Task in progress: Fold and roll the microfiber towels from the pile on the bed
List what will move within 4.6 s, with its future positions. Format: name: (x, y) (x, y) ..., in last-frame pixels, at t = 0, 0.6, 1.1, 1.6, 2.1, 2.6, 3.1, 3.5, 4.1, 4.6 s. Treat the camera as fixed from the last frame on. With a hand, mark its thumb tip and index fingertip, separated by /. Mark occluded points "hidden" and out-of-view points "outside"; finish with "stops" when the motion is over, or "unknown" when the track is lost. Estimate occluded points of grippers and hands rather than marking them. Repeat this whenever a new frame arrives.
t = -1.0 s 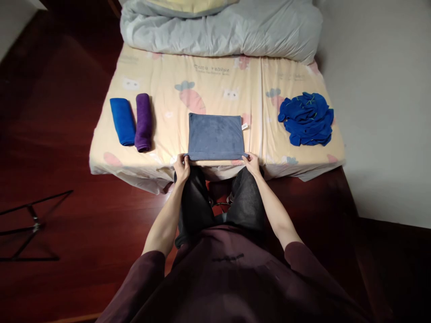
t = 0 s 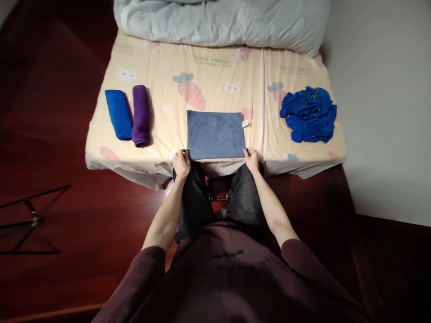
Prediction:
left hand: (187, 151)/(187, 153) (188, 152)/(188, 154) (188, 153)/(186, 151) (202, 159)/(202, 151) (197, 161)/(201, 148) (192, 160)/(199, 151) (187, 161)/(192, 153) (186, 161)/(190, 153) (185, 159)/(188, 154) (185, 155)/(185, 155)
right hand: (243, 149)/(243, 152) (244, 149)/(246, 150) (243, 150)/(247, 150) (237, 155)/(236, 151) (237, 156)/(235, 148) (246, 157)/(238, 149) (246, 158)/(242, 152) (247, 159)/(243, 152) (246, 155)/(244, 151) (245, 151)/(244, 154)

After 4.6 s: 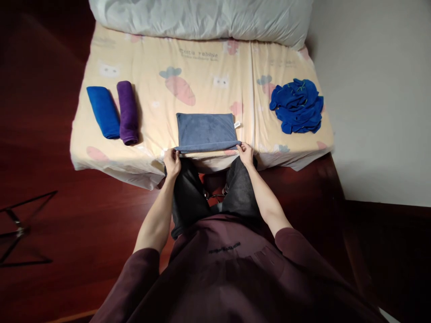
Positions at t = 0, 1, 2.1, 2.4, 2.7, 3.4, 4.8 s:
left hand: (177, 151)/(178, 152) (174, 151)/(178, 149) (176, 152)/(179, 150) (177, 152)/(180, 151) (178, 153)/(183, 149) (189, 155)/(184, 145) (178, 152)/(176, 146)
right hand: (238, 144)/(237, 147) (236, 144)/(237, 145) (235, 146)/(236, 146) (235, 147)/(236, 146) (235, 147)/(233, 145) (228, 151)/(230, 144) (235, 146)/(234, 143)

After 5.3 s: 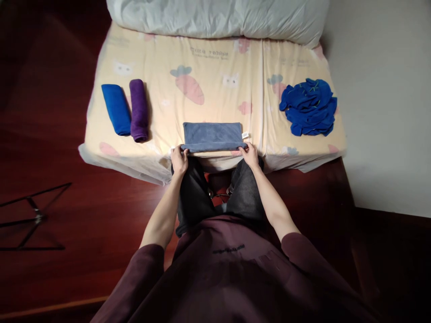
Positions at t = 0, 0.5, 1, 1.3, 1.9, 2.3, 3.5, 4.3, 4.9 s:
left hand: (186, 149)/(185, 147) (182, 147)/(181, 144) (182, 144)/(181, 147) (183, 146)/(182, 147) (189, 149)/(185, 143) (190, 150)/(186, 145) (194, 156)/(199, 142) (188, 156)/(193, 146) (189, 152)/(189, 144)
right hand: (240, 147)/(242, 144) (242, 144)/(242, 144) (244, 145)/(244, 143) (243, 146)/(242, 146) (242, 148)/(242, 145) (242, 149)/(243, 144) (233, 154)/(230, 144) (244, 153)/(238, 144) (244, 150)/(243, 143)

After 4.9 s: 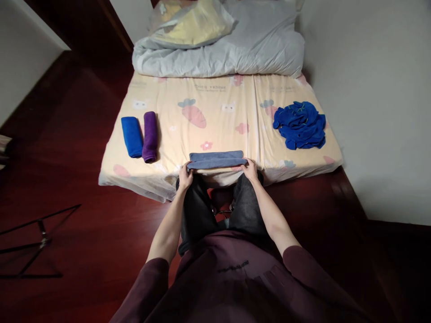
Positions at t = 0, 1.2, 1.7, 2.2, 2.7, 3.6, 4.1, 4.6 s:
gray-blue microfiber towel: (216, 161) (216, 163) (215, 163) (214, 163) (214, 162) (201, 144) (158, 126) (151, 127)
left hand: (192, 169)/(192, 162) (188, 162)/(187, 163) (188, 165)/(187, 164) (223, 186)/(220, 181) (206, 165)/(204, 165) (204, 142)/(200, 139) (160, 132)/(153, 123) (152, 136)/(147, 126)
right hand: (243, 165)/(242, 159) (242, 161)/(243, 160) (242, 161)/(242, 159) (238, 164)/(235, 158) (237, 165)/(235, 157) (216, 163)/(222, 145) (173, 153)/(171, 139) (162, 152)/(161, 139)

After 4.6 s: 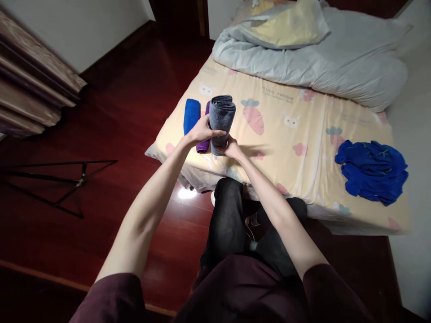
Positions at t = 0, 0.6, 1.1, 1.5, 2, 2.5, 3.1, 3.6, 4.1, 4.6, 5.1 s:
gray-blue microfiber towel: (221, 122) (220, 118) (218, 113) (222, 117) (222, 121) (222, 124) stops
bright blue microfiber towel: hidden hidden hidden hidden hidden (371, 183) (392, 197) (345, 238) (338, 241) (293, 252) (263, 258)
left hand: (224, 135)/(221, 121) (221, 129)/(216, 114) (219, 138)/(205, 108) (230, 138)/(226, 125) unknown
right hand: (216, 149)/(220, 135) (212, 143)/(219, 131) (216, 153)/(232, 133) (215, 156)/(220, 143) (238, 175)/(237, 165) (358, 191)/(357, 186) (342, 221)/(336, 219) (306, 256)/(297, 246) (294, 262)/(288, 251) (284, 244)/(278, 240) (332, 252)/(325, 241)

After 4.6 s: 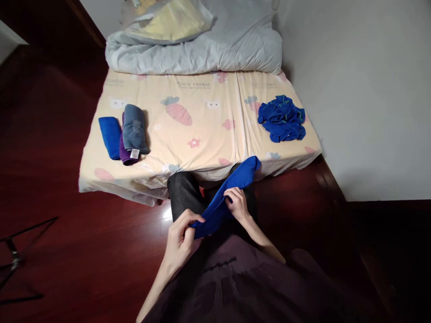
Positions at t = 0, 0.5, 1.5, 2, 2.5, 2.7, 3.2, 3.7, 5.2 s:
bright blue microfiber towel: (224, 197) (198, 211) (205, 175) (207, 176) (212, 151) (207, 117) (210, 126) (210, 138) (209, 144)
left hand: (191, 225)/(202, 224) (148, 228)/(152, 225) (87, 185)/(99, 179) (77, 190)/(89, 179) unknown
right hand: (229, 198)/(222, 198) (263, 186)/(259, 181) (296, 152)/(295, 153) (309, 156)/(304, 156) (293, 122)/(292, 121) (297, 97)/(297, 95) (271, 132)/(269, 130) (266, 152)/(263, 152) (255, 148)/(258, 141)

